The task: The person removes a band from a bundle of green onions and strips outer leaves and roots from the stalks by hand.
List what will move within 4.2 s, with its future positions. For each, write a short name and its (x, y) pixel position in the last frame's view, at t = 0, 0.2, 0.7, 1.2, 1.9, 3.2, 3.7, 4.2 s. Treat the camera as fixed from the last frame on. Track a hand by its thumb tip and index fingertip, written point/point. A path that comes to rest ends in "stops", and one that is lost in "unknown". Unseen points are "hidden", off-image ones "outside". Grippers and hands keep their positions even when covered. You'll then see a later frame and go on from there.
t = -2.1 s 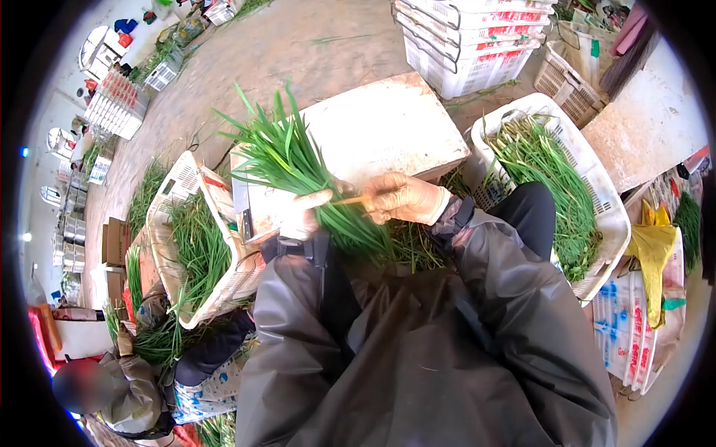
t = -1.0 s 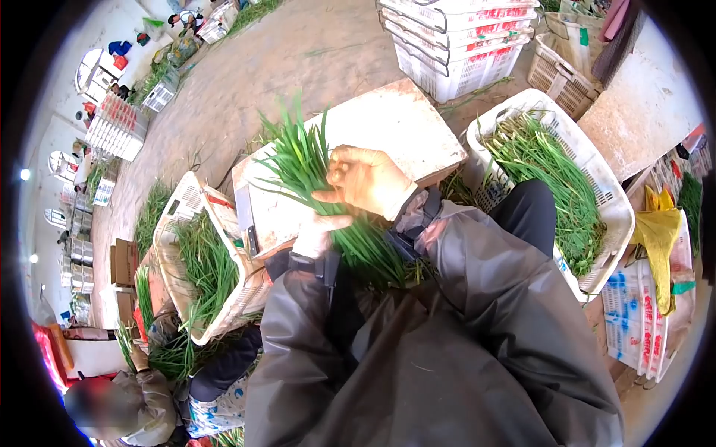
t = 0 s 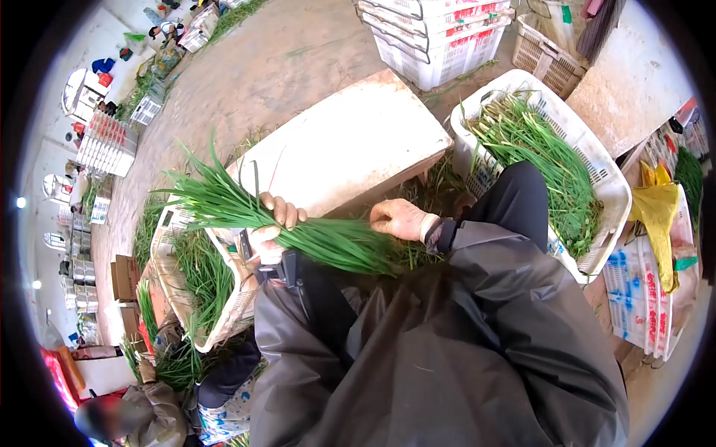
large bunch of green onions: (280, 226) (279, 226) (274, 228) (273, 227) (279, 224) (300, 214) stops
left hand: (270, 237)/(270, 203) (266, 242)/(267, 207) (262, 235)/(254, 207) (263, 229)/(255, 205) (257, 219)/(244, 201) (267, 196)/(274, 191) (290, 191)/(293, 188) (307, 204)/(301, 193)
right hand: (375, 228)/(374, 222) (381, 202)/(383, 198) (395, 224)/(395, 220) (373, 209)/(375, 207) (437, 197)/(436, 194) (391, 241)/(398, 236) (387, 205)/(386, 201) (393, 197)/(342, 229)

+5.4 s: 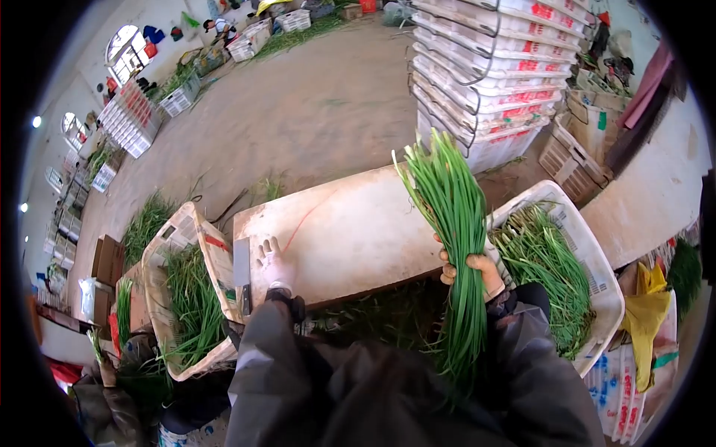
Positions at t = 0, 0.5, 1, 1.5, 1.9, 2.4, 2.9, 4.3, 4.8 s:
large bunch of green onions: (464, 251) (454, 246) (433, 267) (389, 290) (377, 283) (390, 287) (391, 285) (386, 288) (370, 282)
small bunch of green onions: hidden hidden hidden hidden hidden hidden (433, 272) (460, 312) (430, 335)
thin red band: (298, 227) (310, 257) (303, 258) stops
left hand: (296, 255)/(274, 238) (305, 280)/(300, 257) (360, 268)/(356, 249) (383, 285)/(396, 263) (368, 289)/(389, 259) (378, 299)/(398, 275) (386, 301)/(401, 279) (369, 289)/(395, 278) (357, 280)/(383, 264)
right hand: (471, 259)/(441, 237) (459, 252)/(433, 235) (432, 279)/(413, 263) (383, 320)/(383, 303) (407, 271)/(408, 258) (404, 218)/(399, 219) (407, 215)/(403, 221) (425, 301)/(426, 299) (432, 339)/(435, 333)

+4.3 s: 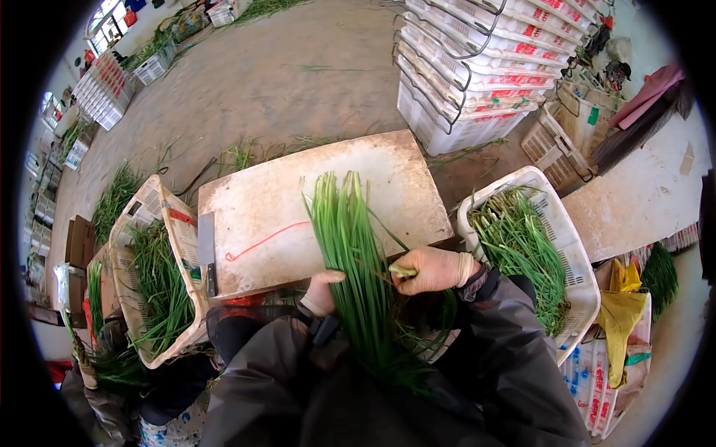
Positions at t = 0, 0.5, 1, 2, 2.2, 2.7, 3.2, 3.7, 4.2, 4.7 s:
large bunch of green onions: (358, 274) (341, 266) (372, 277) (362, 274) (363, 275) (362, 275) (352, 271) (320, 266) (314, 282) (332, 306)
small bunch of green onions: (439, 304) (405, 326) (421, 255) (430, 262) (427, 274) (421, 271) (418, 270) (420, 286) (408, 285) (418, 297)
left hand: (339, 275)/(368, 262) (326, 265)/(356, 247) (363, 293)/(384, 271) (354, 289)/(380, 271) (355, 291)/(379, 268) (350, 288)/(372, 264) (344, 282)/(364, 258) (311, 277)/(328, 246) (310, 296)/(324, 259) (324, 317)/(336, 280)
right hand: (401, 291)/(402, 288) (407, 330)/(410, 323) (392, 208)/(393, 204) (396, 219)/(397, 214) (385, 240)/(390, 230) (393, 232)/(393, 223) (393, 230)/(397, 224) (396, 247)/(393, 247) (399, 229)/(391, 233) (442, 226)/(406, 251)

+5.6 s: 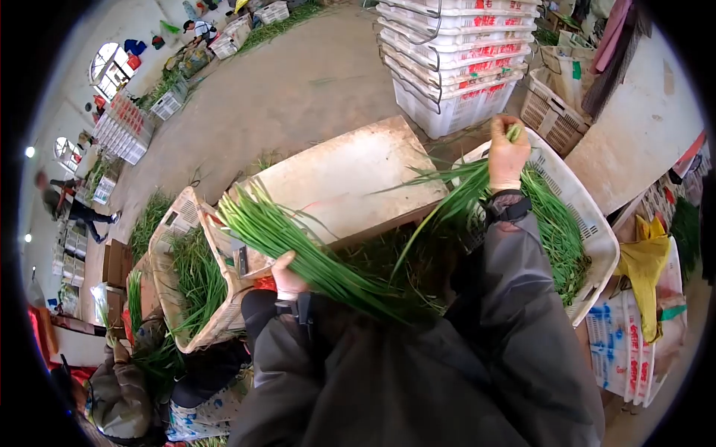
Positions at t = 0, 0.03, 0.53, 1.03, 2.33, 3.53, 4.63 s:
large bunch of green onions: (300, 255) (298, 254) (315, 242) (376, 239) (309, 248) (329, 244) (322, 240)
small bunch of green onions: (464, 188) (466, 186) (431, 216) (416, 222) (436, 170) (402, 232) (442, 213)
left hand: (290, 254)/(299, 231) (288, 255)/(297, 231) (310, 253)/(328, 229) (366, 253)/(394, 236) (303, 262)/(322, 222) (324, 257)/(344, 222) (317, 250)/(338, 219)
right hand: (490, 118)/(492, 120) (495, 116)/(497, 119) (457, 123)/(441, 149) (403, 145)/(400, 168) (427, 165)/(431, 162) (406, 242)/(406, 229) (428, 154)/(437, 147)

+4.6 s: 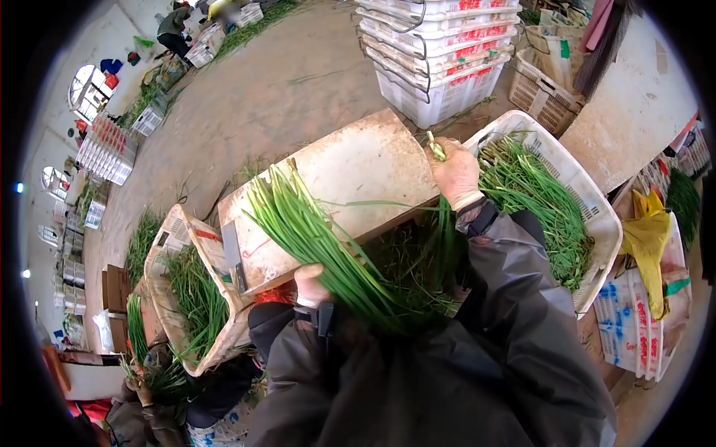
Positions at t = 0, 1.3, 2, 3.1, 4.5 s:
large bunch of green onions: (322, 255) (357, 258) (349, 253) (289, 252) (357, 240)
small bunch of green onions: (446, 212) (440, 165) (423, 232) (441, 222) (411, 255)
left hand: (318, 267)/(336, 230) (351, 282)/(367, 259) (347, 269)/(365, 247) (302, 267)/(298, 225) (366, 256)/(374, 234)
right hand: (427, 151)/(435, 142) (443, 164)/(445, 163) (386, 194)/(384, 192) (403, 185)/(398, 186) (370, 230)/(378, 226)

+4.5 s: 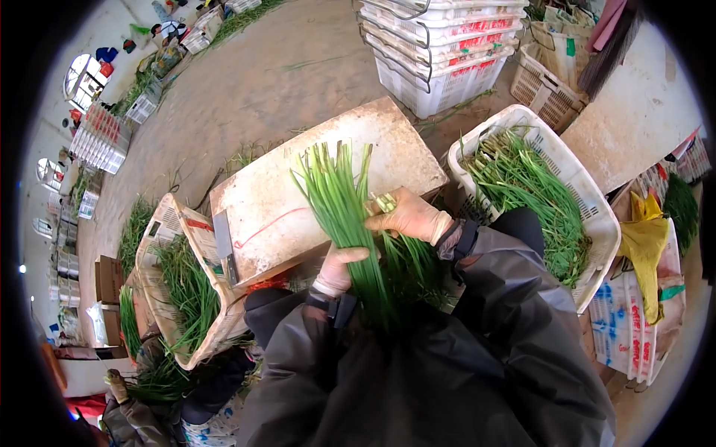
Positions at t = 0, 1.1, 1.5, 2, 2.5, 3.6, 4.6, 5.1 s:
large bunch of green onions: (354, 235) (318, 244) (341, 244) (331, 243) (330, 242) (350, 240) (351, 242) (336, 239)
small bunch of green onions: (409, 251) (429, 230) (393, 219) (408, 241) (435, 240) (417, 219) (410, 227) (412, 225)
left hand: (363, 252)/(371, 228) (323, 252)/(329, 220) (345, 270)/(360, 233) (329, 268)/(353, 231) (333, 263)/(348, 220) (360, 268)/(364, 243) (353, 263)/(365, 233) (325, 248)/(345, 220)
right hand: (368, 225)/(376, 220) (388, 194)/(391, 201) (364, 167)/(368, 169) (360, 216)/(363, 213) (392, 221)/(399, 221) (389, 167)/(393, 173) (382, 181)/(379, 178) (392, 178)/(386, 174)

